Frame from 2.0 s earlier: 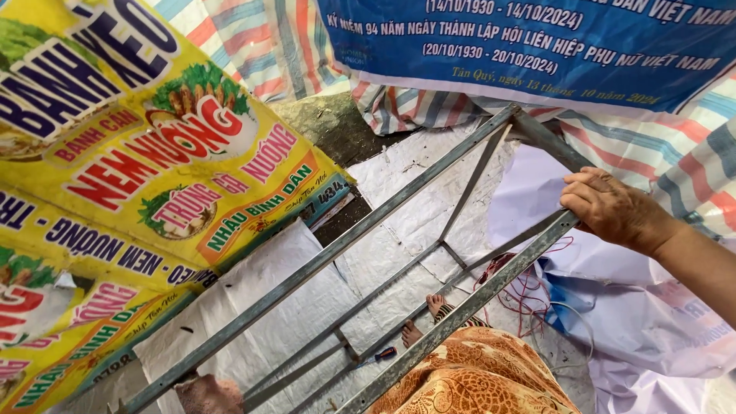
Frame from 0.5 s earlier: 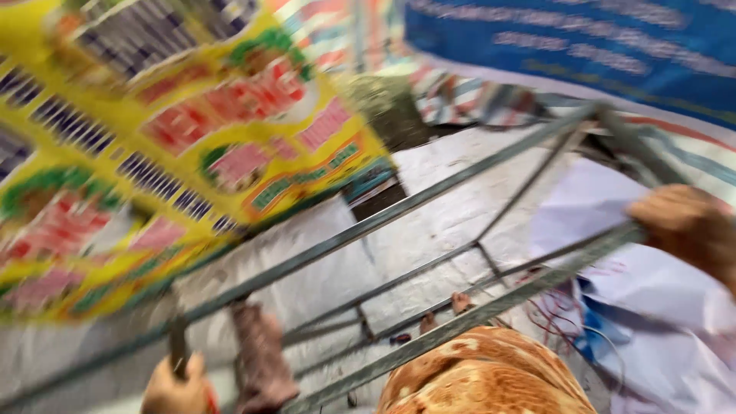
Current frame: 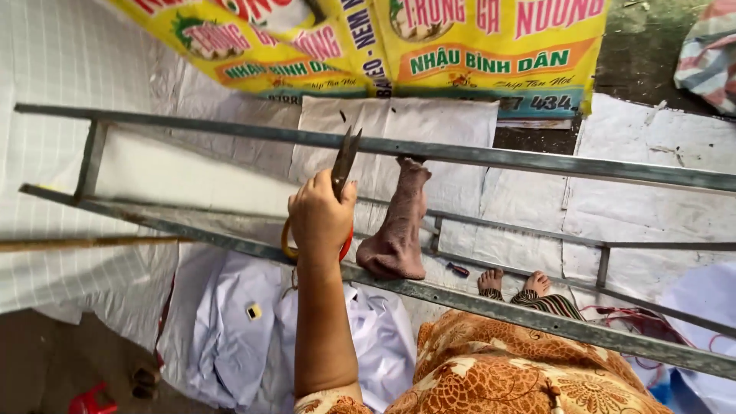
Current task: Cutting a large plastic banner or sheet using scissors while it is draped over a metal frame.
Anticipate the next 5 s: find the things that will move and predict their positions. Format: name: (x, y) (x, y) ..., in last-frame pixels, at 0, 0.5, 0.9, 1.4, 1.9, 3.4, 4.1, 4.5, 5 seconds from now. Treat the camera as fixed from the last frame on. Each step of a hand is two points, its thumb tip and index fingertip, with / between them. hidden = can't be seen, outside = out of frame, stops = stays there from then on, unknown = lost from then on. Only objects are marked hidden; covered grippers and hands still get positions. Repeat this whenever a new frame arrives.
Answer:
scissors with red and yellow handles: (336, 190) (335, 190) (314, 191) (315, 146) (331, 197) (331, 197) (324, 196) (323, 200) (299, 193)
left hand: (352, 188)/(332, 180) (351, 188)/(332, 187) (335, 184)/(319, 175) (374, 187)/(368, 191) (553, 272)/(543, 255) (566, 364)/(571, 337) (341, 230)/(316, 218) (343, 229)/(326, 218) (314, 215)/(311, 206)

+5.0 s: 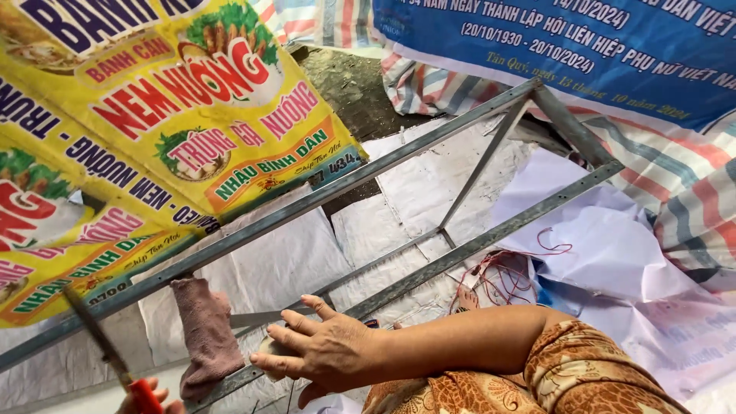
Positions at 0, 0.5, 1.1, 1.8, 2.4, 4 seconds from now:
scissors with red and yellow handles: (124, 375) (377, 316) (488, 308) (516, 311) (587, 269) (564, 272)
small beige sandpaper piece: (273, 351) (285, 352) (285, 352) (285, 352) (288, 344) hidden
left hand: (150, 383)/(148, 378) (359, 352)/(364, 328) (460, 338)/(468, 335) (483, 348)/(494, 339) (303, 355)/(285, 330) unknown
right hand: (304, 406)/(256, 354) (424, 355)/(398, 304) (510, 317)/(496, 306) (521, 332)/(483, 296) (581, 263)/(558, 273) (555, 266)/(555, 299)

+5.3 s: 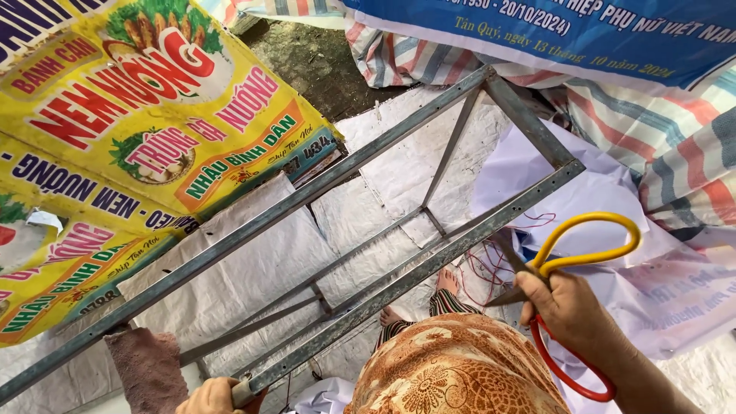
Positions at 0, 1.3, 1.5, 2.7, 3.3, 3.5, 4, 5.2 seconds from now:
scissors with red and yellow handles: (531, 279) (534, 274) (529, 274) (511, 291) (523, 280) (507, 297) (514, 290) (493, 292)
right hand: (520, 277)/(521, 316) (521, 272)/(518, 308) (520, 272)/(513, 290) (501, 284)/(498, 317) (508, 281)/(502, 309) (500, 287)/(500, 326) (505, 281)/(505, 317) (483, 288)/(485, 330)

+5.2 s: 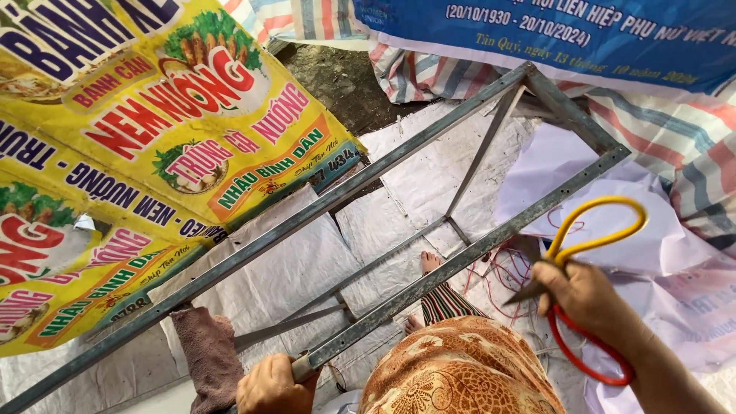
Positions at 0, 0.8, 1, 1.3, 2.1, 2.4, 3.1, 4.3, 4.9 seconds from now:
scissors with red and yellow handles: (546, 274) (548, 266) (544, 275) (546, 267) (535, 291) (523, 296) (491, 272) (525, 292) (490, 312)
left hand: (319, 352)/(290, 371) (317, 353)/(291, 373) (310, 353)/(292, 369) (317, 353)/(292, 371) (318, 354)/(292, 373) (318, 353)/(290, 371) (322, 352)/(289, 373) (317, 356)/(291, 379) (304, 355)/(293, 376)
right hand: (535, 270)/(539, 312) (532, 269)/(538, 309) (531, 273)/(537, 311) (532, 270)/(542, 312) (528, 287)/(534, 326) (518, 291)/(512, 307) (477, 272)/(477, 259) (513, 283)/(510, 294) (482, 301)/(483, 318)

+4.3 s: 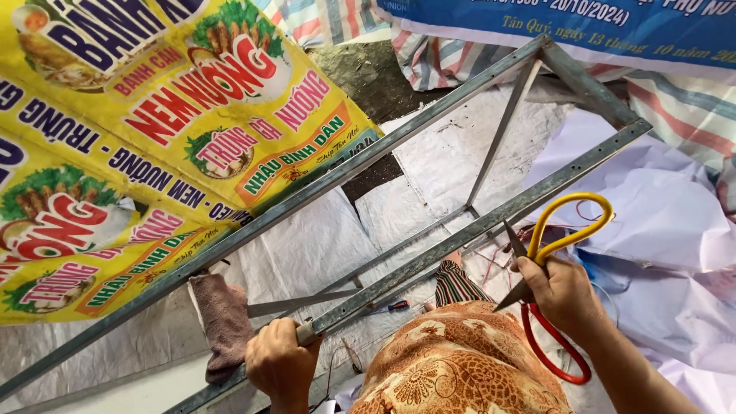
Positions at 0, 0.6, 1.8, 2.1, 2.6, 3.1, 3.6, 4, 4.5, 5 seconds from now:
scissors with red and yellow handles: (529, 271) (490, 289) (514, 283) (515, 285) (521, 281) (500, 299) (504, 292) (494, 293) (495, 296) (517, 276)
right hand: (517, 262)/(514, 274) (483, 278)/(484, 295) (500, 279)/(508, 301) (502, 280)/(511, 301) (504, 279)/(509, 297) (493, 285)/(503, 305) (495, 281)/(504, 302) (489, 291)/(493, 312) (488, 286)/(493, 302) (500, 270)/(504, 291)

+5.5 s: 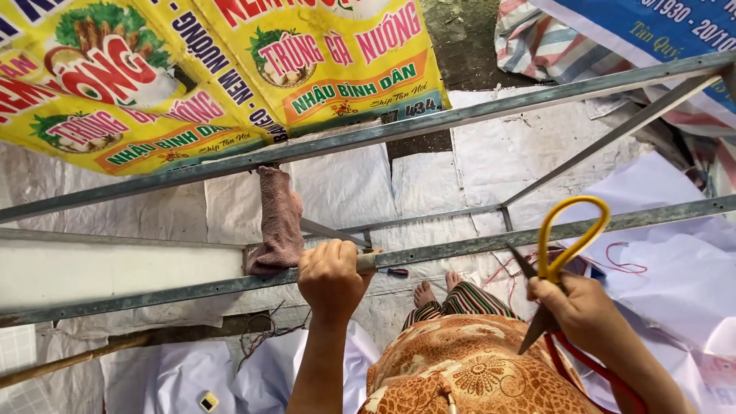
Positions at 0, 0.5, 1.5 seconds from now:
scissors with red and yellow handles: (544, 293) (622, 279) (653, 271)
right hand: (535, 284)/(530, 303) (611, 266)/(596, 279) (646, 256)/(628, 266)

